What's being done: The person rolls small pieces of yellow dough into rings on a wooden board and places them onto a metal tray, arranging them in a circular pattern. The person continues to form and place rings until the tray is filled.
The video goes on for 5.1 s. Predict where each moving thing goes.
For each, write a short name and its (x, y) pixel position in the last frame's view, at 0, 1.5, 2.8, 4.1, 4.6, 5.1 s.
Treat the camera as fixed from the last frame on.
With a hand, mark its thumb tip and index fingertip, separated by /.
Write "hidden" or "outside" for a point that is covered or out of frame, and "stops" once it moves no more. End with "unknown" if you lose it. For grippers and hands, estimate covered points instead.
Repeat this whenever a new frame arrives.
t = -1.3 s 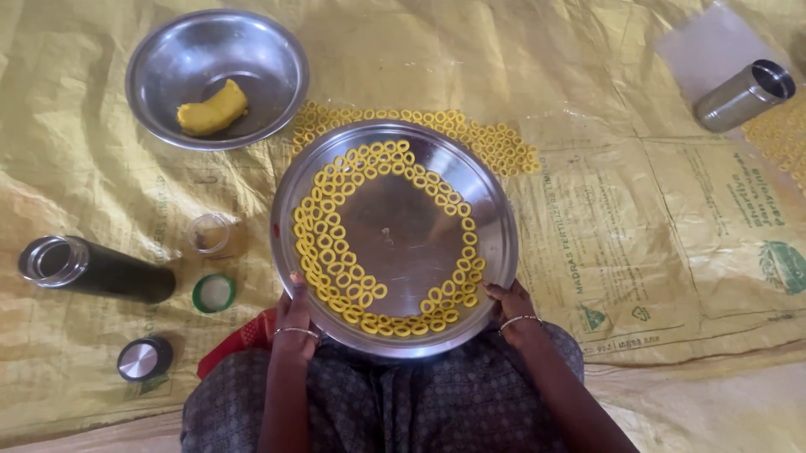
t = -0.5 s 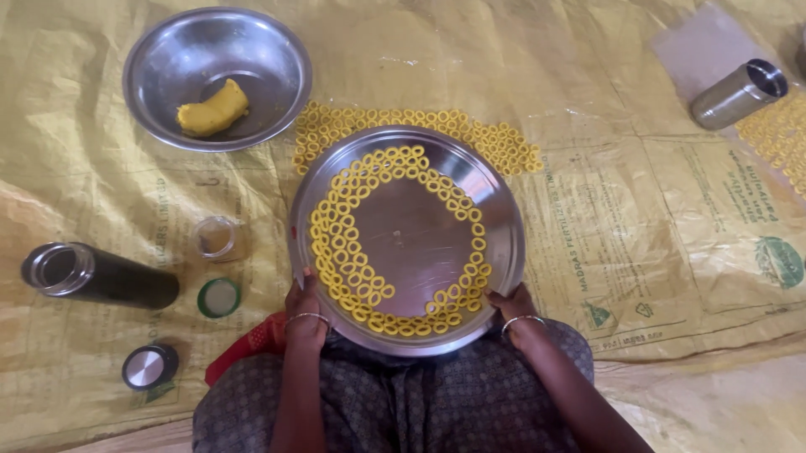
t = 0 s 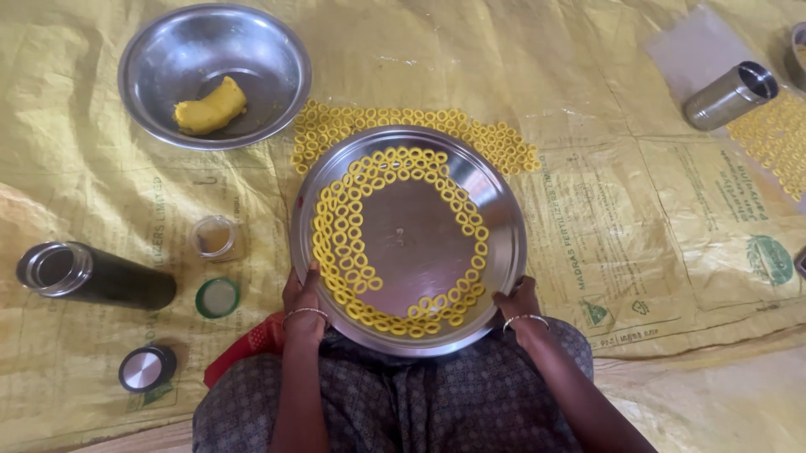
right hand: (495, 296)/(516, 284) (450, 322)/(435, 309) (421, 339)/(419, 331) (423, 303)/(420, 301) (429, 321)/(430, 313) (415, 341)/(417, 333)

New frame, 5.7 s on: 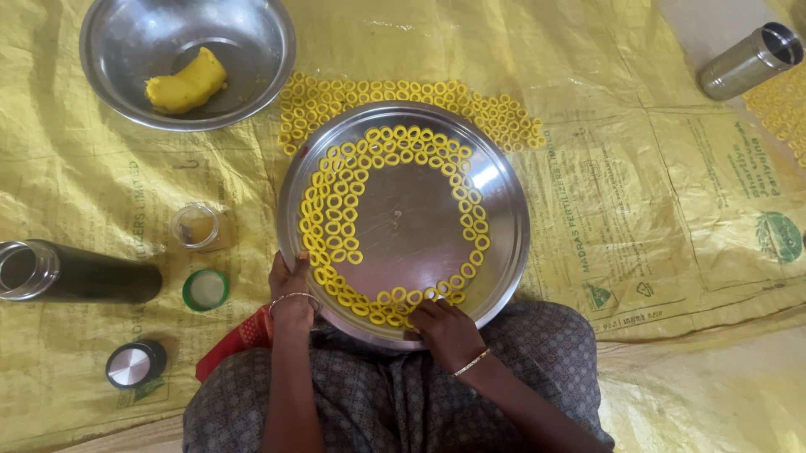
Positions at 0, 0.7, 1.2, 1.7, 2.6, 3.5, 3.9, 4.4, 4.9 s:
left hand: (306, 249)/(307, 251) (308, 250)/(305, 248) (309, 250)/(304, 252) (303, 253)/(297, 248) (302, 250)/(298, 237) (300, 255)/(299, 246) stops
right hand: (411, 335)/(414, 321) (513, 259)/(519, 239) (503, 278)/(519, 265) (464, 279)/(460, 270) (364, 286)/(338, 267) (326, 236)/(323, 227) (328, 233)/(323, 225) (327, 231)/(324, 225) (344, 239)/(334, 233)

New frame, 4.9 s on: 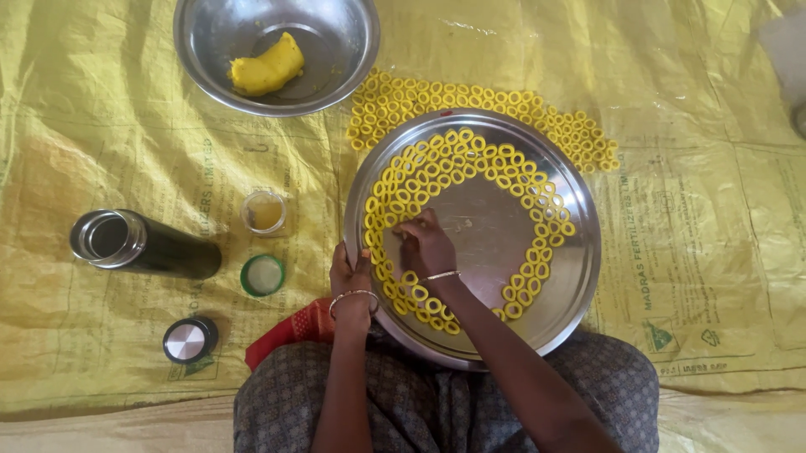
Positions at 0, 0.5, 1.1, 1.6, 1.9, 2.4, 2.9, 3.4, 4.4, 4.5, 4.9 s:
right hand: (408, 236)/(400, 228) (425, 279)/(413, 276) (413, 251)/(402, 235) (411, 248)/(403, 237) (404, 275)/(394, 265) (399, 258)/(393, 247) (391, 247)/(391, 236) (390, 242)/(389, 231) (404, 256)/(400, 246) (400, 256)/(397, 243) (394, 254)/(392, 240)

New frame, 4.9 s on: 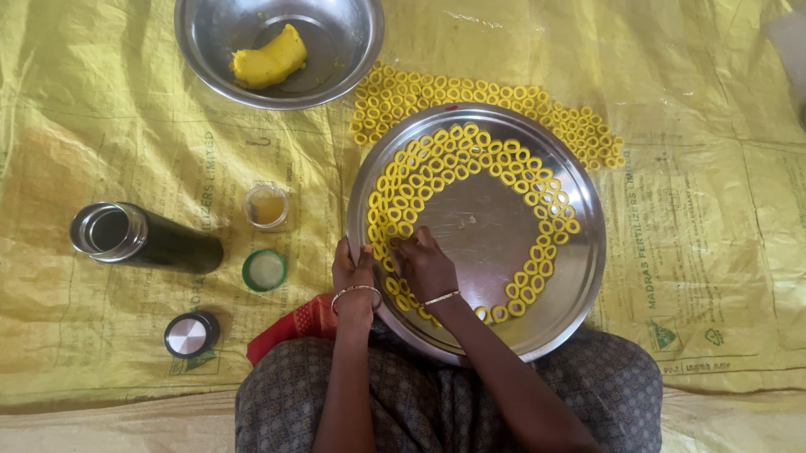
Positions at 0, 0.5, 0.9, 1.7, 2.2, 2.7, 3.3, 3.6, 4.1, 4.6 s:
yellow dough ring: hidden hidden hidden hidden (420, 280) (418, 286) (395, 259) stops
yellow dough ring: hidden hidden hidden hidden hidden hidden hidden hidden (433, 300) (416, 268)
right hand: (396, 255)/(394, 241) (407, 270)/(395, 259) (419, 269)/(411, 254) (426, 283)/(407, 273) (432, 288)/(417, 275) (436, 294)/(420, 283) (399, 271)/(395, 259) (398, 271)/(395, 259) (438, 290)/(427, 283) (427, 282)/(416, 268)

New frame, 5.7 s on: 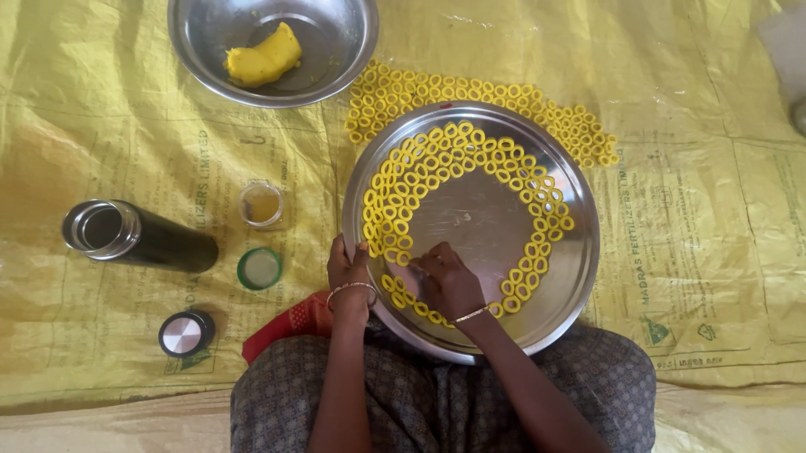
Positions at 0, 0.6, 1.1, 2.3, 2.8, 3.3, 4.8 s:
right hand: (424, 279)/(411, 260) (425, 276)/(413, 261) (422, 279)/(410, 263) (413, 285)/(398, 273) (420, 283)/(408, 269) (425, 300)/(410, 288) (430, 304)/(416, 290)

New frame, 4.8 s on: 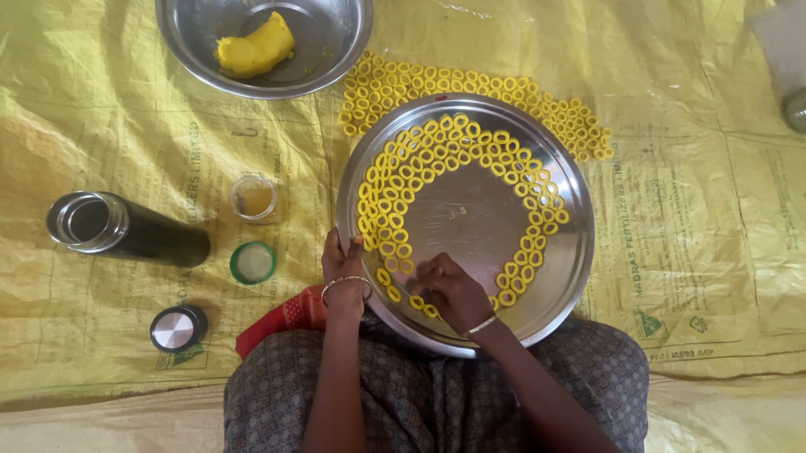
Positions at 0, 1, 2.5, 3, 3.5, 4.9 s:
right hand: (426, 297)/(412, 283) (427, 294)/(404, 283) (425, 287)/(410, 275) (421, 274)/(416, 263) (431, 286)/(420, 274) (432, 276)/(427, 273)

